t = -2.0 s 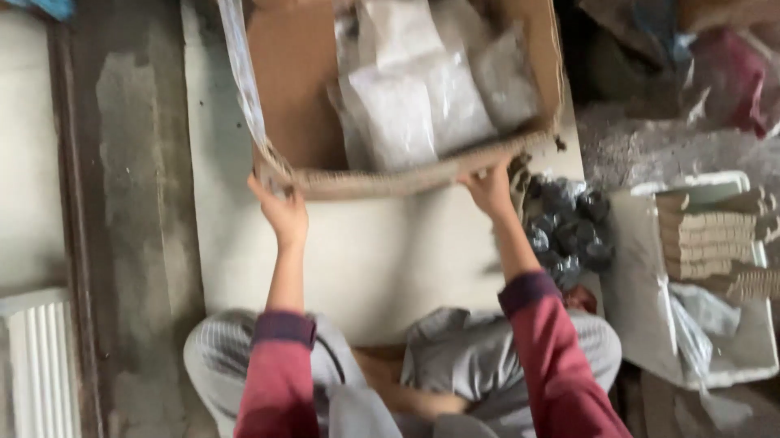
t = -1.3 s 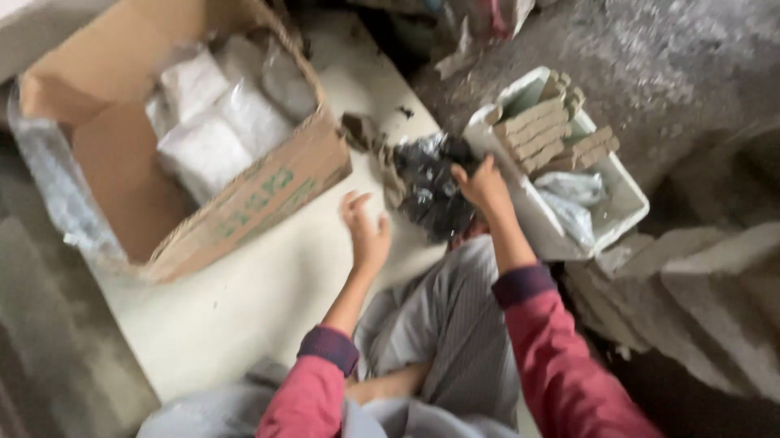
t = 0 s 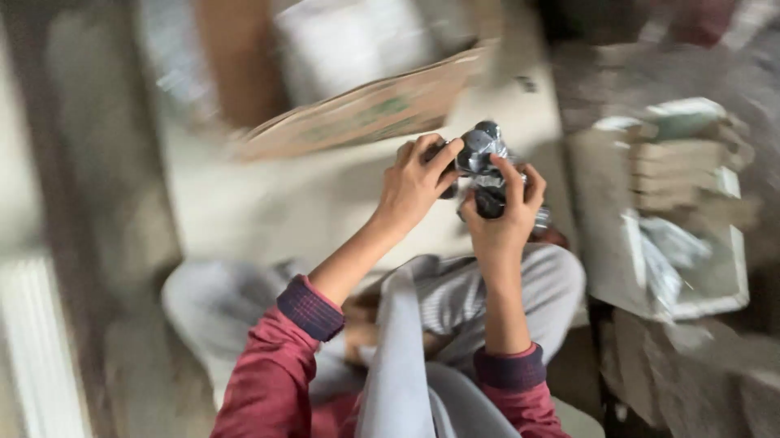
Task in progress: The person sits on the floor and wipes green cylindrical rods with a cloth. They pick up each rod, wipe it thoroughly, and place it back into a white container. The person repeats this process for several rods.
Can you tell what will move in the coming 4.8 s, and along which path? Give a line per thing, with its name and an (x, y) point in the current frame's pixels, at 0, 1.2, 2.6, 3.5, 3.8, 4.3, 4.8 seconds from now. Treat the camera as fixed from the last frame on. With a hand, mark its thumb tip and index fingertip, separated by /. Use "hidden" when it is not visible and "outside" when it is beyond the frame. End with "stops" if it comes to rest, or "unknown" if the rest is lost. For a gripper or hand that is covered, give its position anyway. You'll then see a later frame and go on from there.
large bunch of black plastic packets: (478, 165) (204, 204) stops
small bunch of shiny black packets: hidden hidden (350, 201) (136, 229) hidden hidden hidden
single small black packet: hidden hidden hidden (456, 239) (456, 239) (465, 243) (406, 200)
beige wiping cloth: (494, 118) (494, 118) (494, 118) (289, 211) (333, 269) (382, 269) (411, 290)
left hand: (455, 174)/(460, 141) (182, 211)/(175, 201) (355, 206)/(347, 175) (171, 230)/(149, 214) (286, 291)/(300, 260) (388, 299)/(382, 291) (401, 306)/(399, 298)
right hand: (471, 197)/(497, 157) (250, 223)/(246, 188) (392, 214)/(409, 162) (273, 244)/(273, 230) (303, 280)/(301, 275) (468, 235)/(473, 225) (403, 219)/(418, 189)

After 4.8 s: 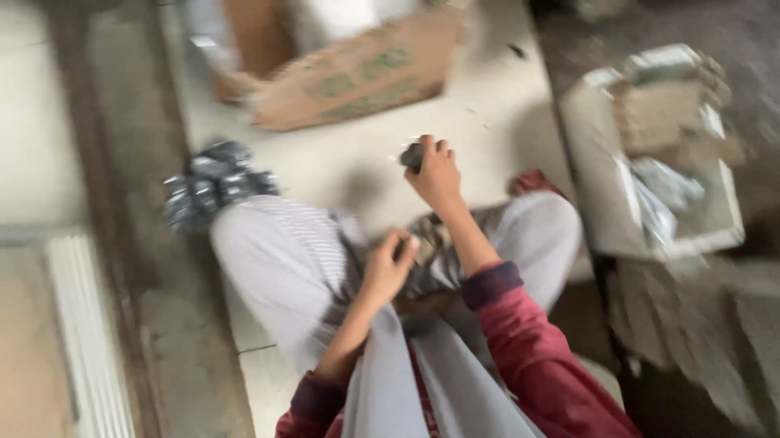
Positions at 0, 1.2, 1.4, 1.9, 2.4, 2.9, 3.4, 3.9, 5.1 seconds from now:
beige wiping cloth: (422, 241) (522, 373) (568, 355) (594, 263) (586, 249) (584, 253) (582, 248) (743, 193) (659, 174)
green rod: hidden hidden hidden hidden hidden (637, 88) (717, 24) (662, 107) (501, 177)
left hand: (413, 242)/(410, 238) (491, 334)/(487, 315) (509, 326)/(505, 299) (615, 106)/(615, 89) (642, 72)/(644, 60) (643, 106)/(655, 82) (721, 32)/(737, 7) (573, 126)/(575, 104) (386, 202)/(395, 183)
right hand: (411, 173)/(423, 143) (550, 365)/(534, 350) (604, 333)/(588, 323) (603, 249)/(580, 241) (585, 239)/(567, 229) (587, 237)/(563, 220) (588, 239)/(562, 219) (699, 197)/(762, 201) (699, 158)/(683, 147)

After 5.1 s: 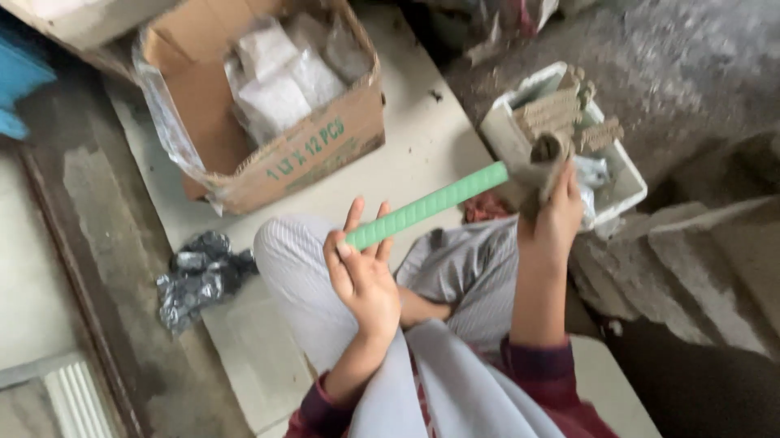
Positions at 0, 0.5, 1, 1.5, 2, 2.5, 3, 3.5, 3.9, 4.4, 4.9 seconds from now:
beige wiping cloth: (540, 173) (496, 197) (494, 204) (449, 217) (423, 233) (411, 253) (448, 239) (434, 248) (418, 259) (416, 189) (422, 200)
green rod: (425, 207) (445, 216) (460, 218) (425, 218) (419, 226) (395, 205) (382, 191) (360, 182) (386, 208) (433, 257) (436, 241)
left hand: (344, 250)/(346, 234) (381, 245)/(389, 239) (448, 255)/(444, 231) (418, 241)/(429, 207) (408, 235)/(418, 205) (381, 199)/(396, 164) (370, 191)/(382, 149) (392, 195)/(345, 161) (367, 199)/(371, 158) (425, 238)/(424, 200) (424, 234)/(445, 215)
right hand: (560, 155)/(554, 148) (500, 197)/(494, 204) (502, 196)/(489, 195) (467, 199)/(473, 196) (438, 243)/(431, 237) (428, 267)/(417, 261) (449, 249)/(452, 228) (429, 245)/(452, 260) (436, 297)/(431, 255) (430, 185)/(438, 173) (433, 212)/(436, 188)

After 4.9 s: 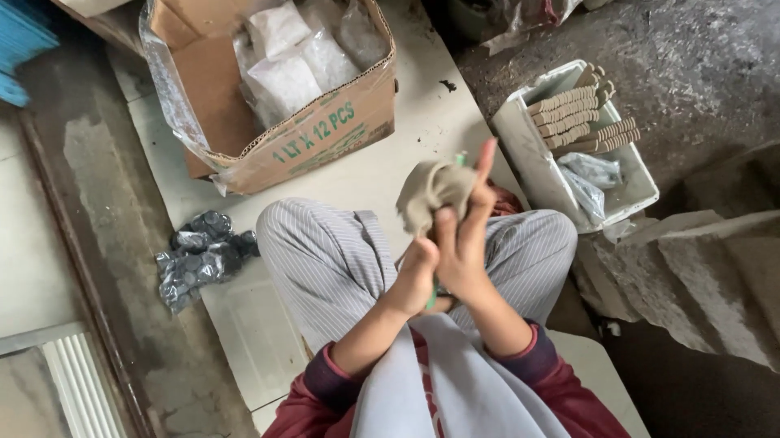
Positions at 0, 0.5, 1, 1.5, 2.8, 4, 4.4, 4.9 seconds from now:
beige wiping cloth: (433, 195) (481, 167) (413, 210) (410, 263) (422, 280) (406, 226) (423, 259) (455, 252)
green rod: (444, 237) (455, 242) (414, 224) (396, 208) (364, 182) (386, 176) (387, 184) (387, 175)
left hand: (432, 229)/(453, 211) (458, 247)/(464, 207) (413, 213)/(412, 174) (390, 201)/(386, 158) (359, 173)/(336, 135) (394, 187)/(379, 183) (391, 191)/(376, 181) (566, 80)/(567, 72)
right hand: (443, 207)/(447, 183) (500, 168)/(517, 147) (422, 231)/(411, 226) (423, 287)/(411, 276) (423, 258)/(419, 245) (402, 220)/(406, 201) (420, 249)/(424, 237) (438, 227)/(430, 217)

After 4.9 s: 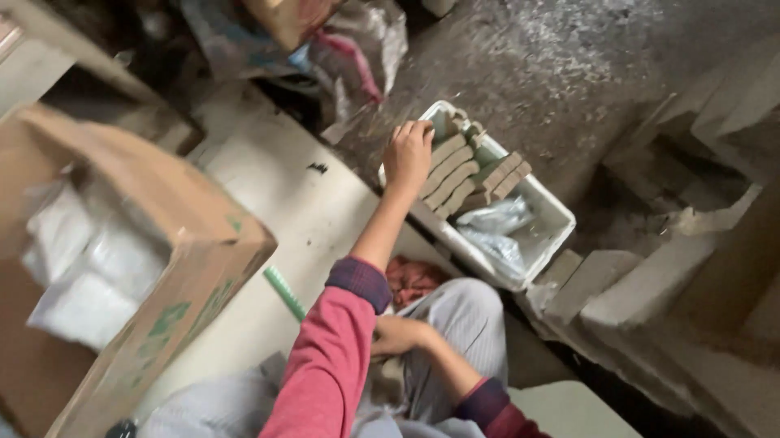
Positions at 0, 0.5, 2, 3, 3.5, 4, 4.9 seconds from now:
beige wiping cloth: (385, 371) hidden outside outside outside outside outside
green rod: hidden (449, 113) outside outside outside outside outside
left hand: (432, 134)/(429, 126) (458, 109)/(451, 98) outside outside outside outside outside
right hand: (355, 356)/(348, 334) (352, 344)/(349, 332) outside outside outside outside outside

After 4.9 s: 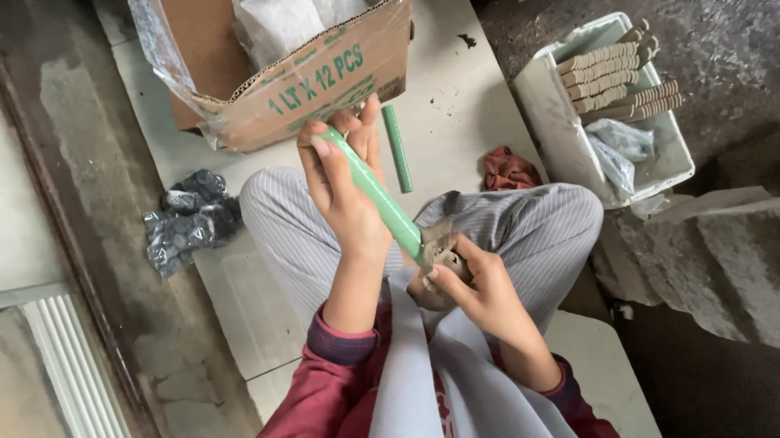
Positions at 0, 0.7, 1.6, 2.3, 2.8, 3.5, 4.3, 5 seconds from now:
beige wiping cloth: (439, 265) (480, 238) (489, 149) (411, 243) (408, 245) (404, 239) (603, 112) (619, 120)
green rod: (397, 150) (397, 150) (397, 150) (397, 150) (368, 103) (370, 92) hidden hidden
green rod: (374, 197) (384, 161) (469, 184) (393, 132) (396, 149) (393, 144) (456, 117) (456, 117)
left hand: (323, 144)/(327, 126) (388, 169)/(377, 122) (451, 235)/(463, 180) (383, 147)/(384, 138) (388, 171)/(376, 164) (389, 164)/(376, 160) (603, 41)/(607, 39) (621, 65)/(617, 74)
right hand: (431, 268)/(442, 274) (478, 244)/(480, 243) (481, 158)/(498, 106) (398, 207)/(404, 199) (399, 199)/(403, 197) (399, 201)/(401, 191) (625, 89)/(622, 87) (665, 93)/(670, 88)

